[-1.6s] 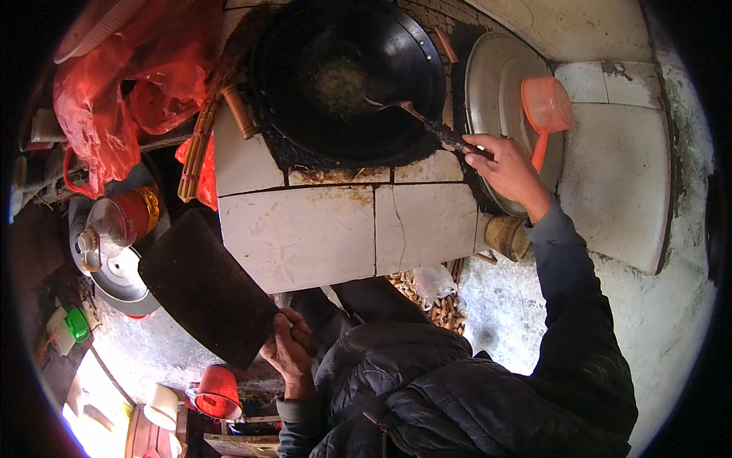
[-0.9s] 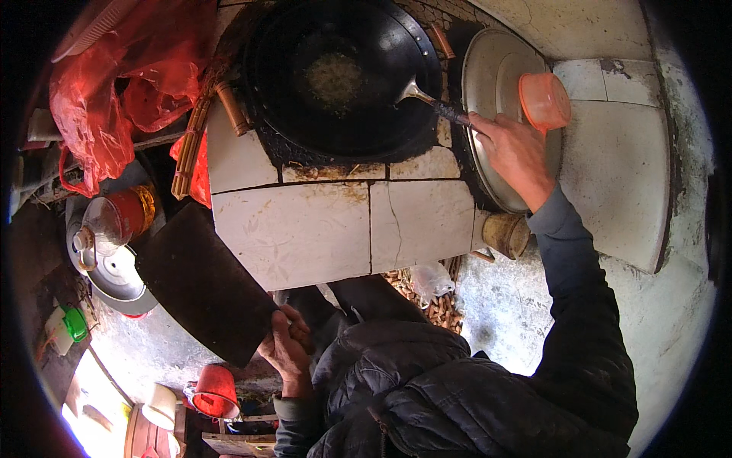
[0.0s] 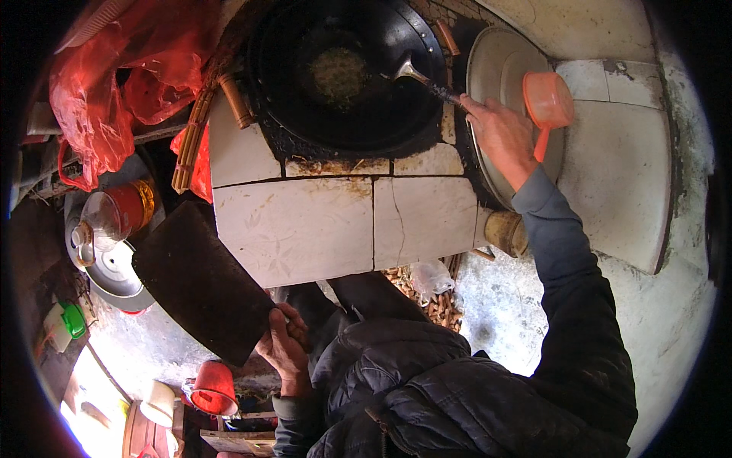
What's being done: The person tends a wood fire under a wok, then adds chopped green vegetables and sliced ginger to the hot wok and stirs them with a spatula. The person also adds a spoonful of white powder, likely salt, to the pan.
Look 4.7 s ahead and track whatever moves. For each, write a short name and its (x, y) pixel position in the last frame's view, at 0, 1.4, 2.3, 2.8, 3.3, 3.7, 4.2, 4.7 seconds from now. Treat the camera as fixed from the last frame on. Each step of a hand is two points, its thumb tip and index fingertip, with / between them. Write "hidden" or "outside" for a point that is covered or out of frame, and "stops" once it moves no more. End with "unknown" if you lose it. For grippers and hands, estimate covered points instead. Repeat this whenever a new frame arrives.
metal spatula with dark wrapped handle: (432, 87) (426, 102) (380, 91) (359, 59) (357, 73) (369, 62) (368, 61) (370, 76)
right hand: (471, 119)/(464, 100) (470, 133)/(466, 113) (412, 117)/(413, 100) (381, 95)/(384, 77) (393, 99)/(391, 82) (391, 96)/(394, 78) (389, 95)/(391, 77) (394, 106)/(396, 89)

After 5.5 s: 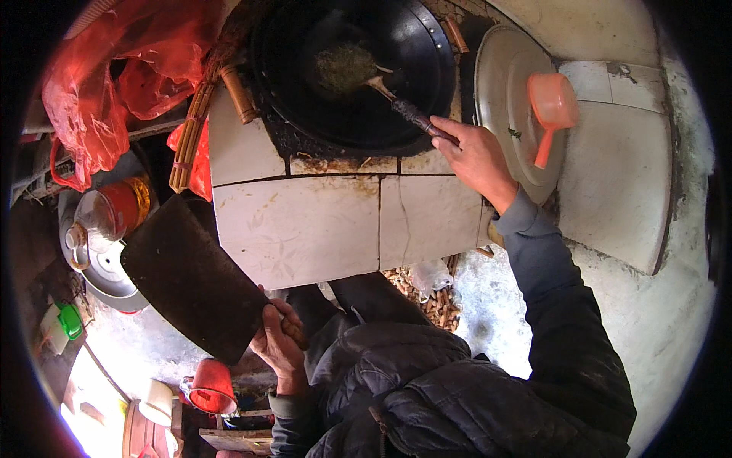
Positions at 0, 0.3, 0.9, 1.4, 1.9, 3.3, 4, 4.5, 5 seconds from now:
metal spatula with dark wrapped handle: (399, 105) (378, 103) (429, 136) (430, 87) (437, 95) (425, 146) (416, 178) stops
cleaver with wooden handle: (199, 284) (206, 277) (209, 272) (216, 271) (211, 270) (210, 277) (255, 259) (320, 208) (292, 234)
left hand: (268, 308)/(259, 286) (274, 302)/(264, 282) (280, 300)/(269, 279) (289, 301)/(279, 280) (282, 299)/(272, 277) (282, 304)/(270, 282) (325, 297)/(314, 277) (367, 267)/(367, 255) (348, 277)/(354, 272)
right hand: (439, 142)/(437, 121) (418, 142)/(417, 125) (456, 183)/(459, 162) (467, 121)/(461, 100) (475, 133)/(470, 112) (457, 199)/(460, 176) (430, 236)/(440, 222) (360, 318)/(357, 296) (349, 321)/(340, 298)

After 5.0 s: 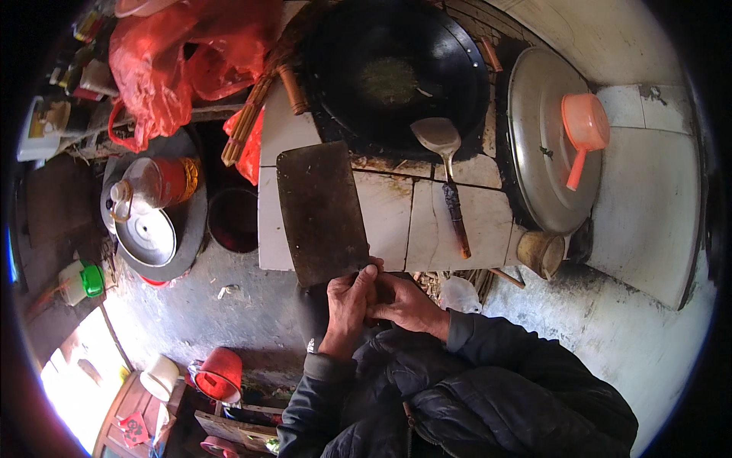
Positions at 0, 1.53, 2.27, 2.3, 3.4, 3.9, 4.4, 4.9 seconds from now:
cleaver with wooden handle: (326, 222) (280, 400) (258, 443) (255, 444) (245, 438) (252, 440) (252, 431) (250, 430)
small round green gourd end: hidden (250, 436) (250, 436) (250, 436) (234, 433) hidden hidden hidden
left hand: (373, 270)/(379, 267) (266, 395)/(268, 393) (246, 442)/(247, 439) (242, 443)/(242, 440) (248, 446)/(247, 440) (252, 444)/(256, 442) (244, 432)/(249, 429) (288, 440)/(284, 423)
right hand: (366, 313)/(362, 291) (239, 374)/(235, 363) (233, 434)/(232, 425) (231, 435)/(230, 426) (249, 424)/(254, 421) (257, 414)/(261, 410) (259, 410)/(260, 404) (259, 414)/(261, 413)

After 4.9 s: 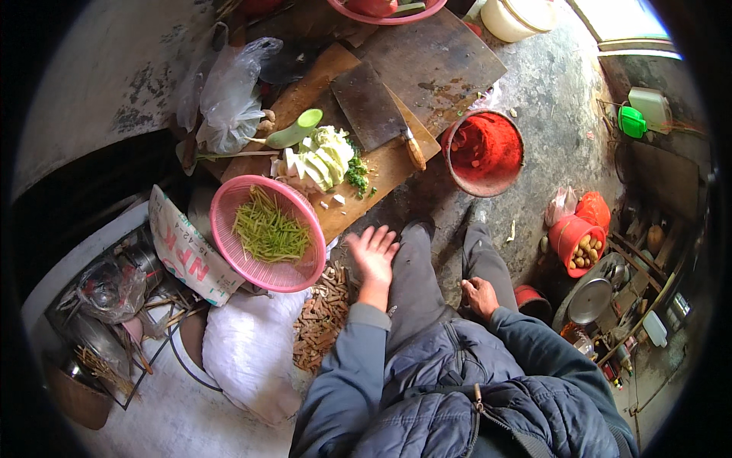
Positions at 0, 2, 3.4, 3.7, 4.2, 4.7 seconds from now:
large pink plastic colander: (268, 234) (529, 283) (546, 350) (540, 361) (532, 371) (531, 365)
pile of green vegetable strips: (270, 229) (541, 288) (557, 358) (551, 371) (541, 380) (542, 374)
left hand: (350, 234)/(370, 226) (539, 324)/(535, 317) (533, 395)/(530, 382) (517, 404)/(517, 389) (508, 412)/(508, 398) (512, 413)/(511, 398)
right hand: (462, 282)/(465, 293) (523, 347)/(518, 342) (519, 412)/(518, 405) (510, 424)/(512, 416) (504, 432)/(504, 422) (504, 423)/(503, 417)

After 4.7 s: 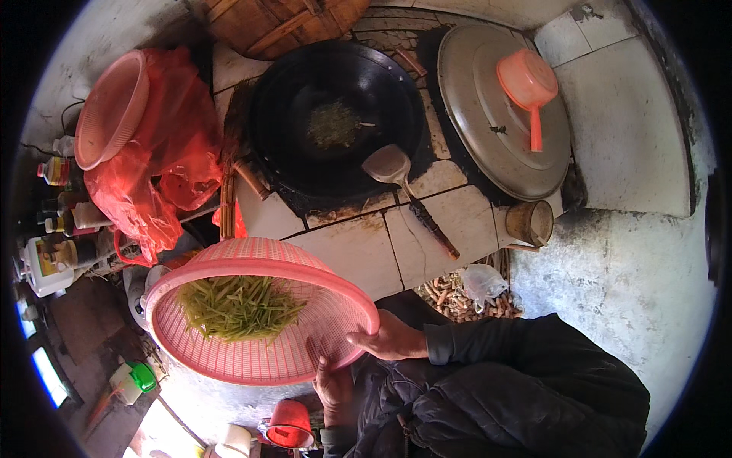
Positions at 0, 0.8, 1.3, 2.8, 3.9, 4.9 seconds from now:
large pink plastic colander: (261, 313) (249, 325) (234, 320) (362, 21) (423, 22) (267, 241)
pile of green vegetable strips: (238, 306) (243, 302) (251, 253) (323, 120) stops
single green vegetable strip: hidden hidden hidden (377, 36) (392, 32) (348, 127)
left hand: (322, 358)/(314, 335) (320, 363)/(320, 337) (338, 376)/(331, 338) (325, 349)/(318, 332) (322, 334)/(312, 318) (321, 215)/(311, 211)
right hand: (348, 337)/(345, 323) (349, 340)/(344, 327) (376, 299)/(375, 300) (463, 69)/(465, 51) (486, 87)/(486, 84) (428, 253)/(431, 236)

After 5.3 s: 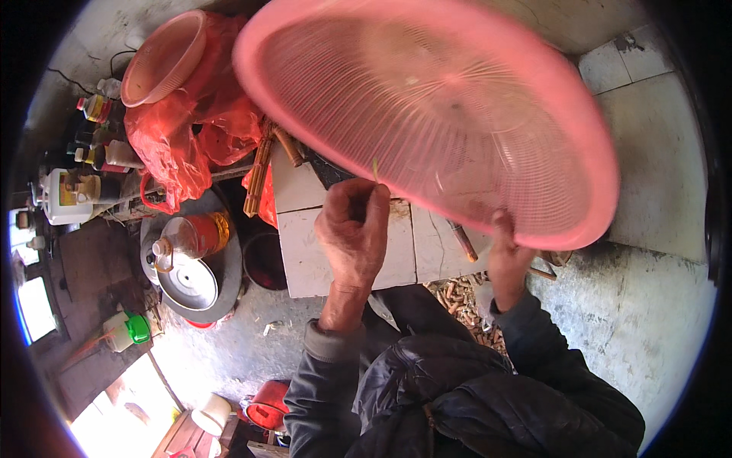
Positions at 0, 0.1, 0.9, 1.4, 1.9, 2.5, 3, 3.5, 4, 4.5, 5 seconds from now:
metal spatula with dark wrapped handle: (455, 227) (455, 227) (455, 227) (455, 227) (455, 227) (455, 227) (455, 227) (435, 218) (435, 184) (403, 108) (403, 75)
large pink plastic colander: (429, 117) (497, 101) (199, 386) outside outside outside outside hidden hidden hidden hidden
pile of green vegetable strips: (377, 113) (377, 113) (377, 113) (377, 113) (377, 113) (377, 113) (377, 113) (377, 113) (377, 113) (362, 94) (367, 101)
single green vegetable strip: (375, 169) (351, 169) hidden hidden hidden hidden hidden hidden hidden hidden hidden
left hand: (377, 192)/(368, 190) (363, 187)/(353, 185) (320, 363)/(319, 338) (330, 430)/(327, 423) (356, 448)/(349, 443) outside (363, 401)/(362, 396) (327, 395)/(327, 391) (330, 365)/(326, 361) (308, 352)/(307, 347) (309, 354)/(310, 351)
right hand: (498, 218)/(511, 199) (523, 202)/(542, 183) (348, 355)/(346, 331) (326, 441)/(322, 430) (330, 442)/(330, 435) (331, 443)/(331, 436) (339, 404)/(341, 393) (459, 263)/(463, 248) (473, 219)/(468, 200) (429, 119)/(432, 121) (426, 83)/(427, 77)

